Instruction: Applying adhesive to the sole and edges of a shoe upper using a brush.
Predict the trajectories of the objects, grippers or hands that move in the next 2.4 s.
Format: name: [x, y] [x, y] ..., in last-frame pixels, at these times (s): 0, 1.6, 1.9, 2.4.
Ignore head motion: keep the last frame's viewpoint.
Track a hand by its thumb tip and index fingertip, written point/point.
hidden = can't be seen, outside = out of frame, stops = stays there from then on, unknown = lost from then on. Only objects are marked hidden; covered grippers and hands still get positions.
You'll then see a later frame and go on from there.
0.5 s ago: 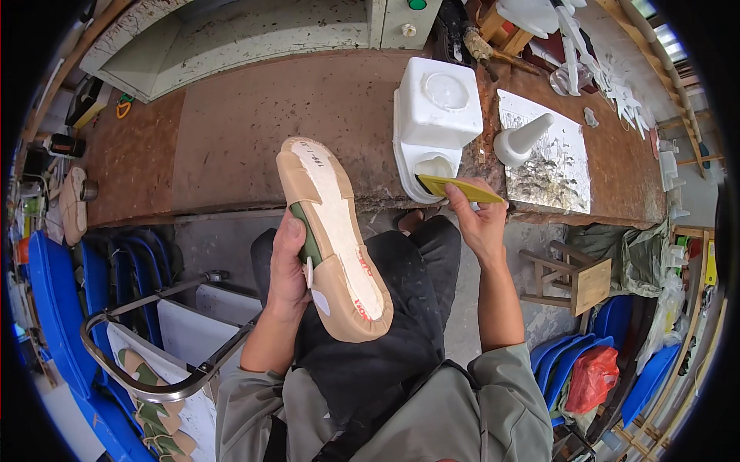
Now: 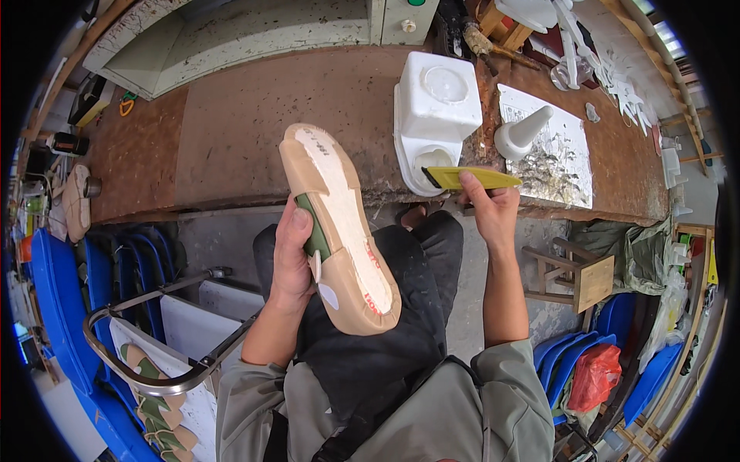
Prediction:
beige and green shoe upper: [339, 229] [342, 354] [355, 352] [368, 348]
yellow-handled glue brush: [471, 179] [416, 445] [410, 440] [409, 435]
left hand: [301, 209]/[326, 186] [284, 319]/[345, 290] [317, 305]/[375, 299] [351, 298]/[396, 299]
right hand: [463, 178]/[459, 180] [415, 452]/[416, 440] [409, 451]/[407, 431] [415, 443]/[403, 431]

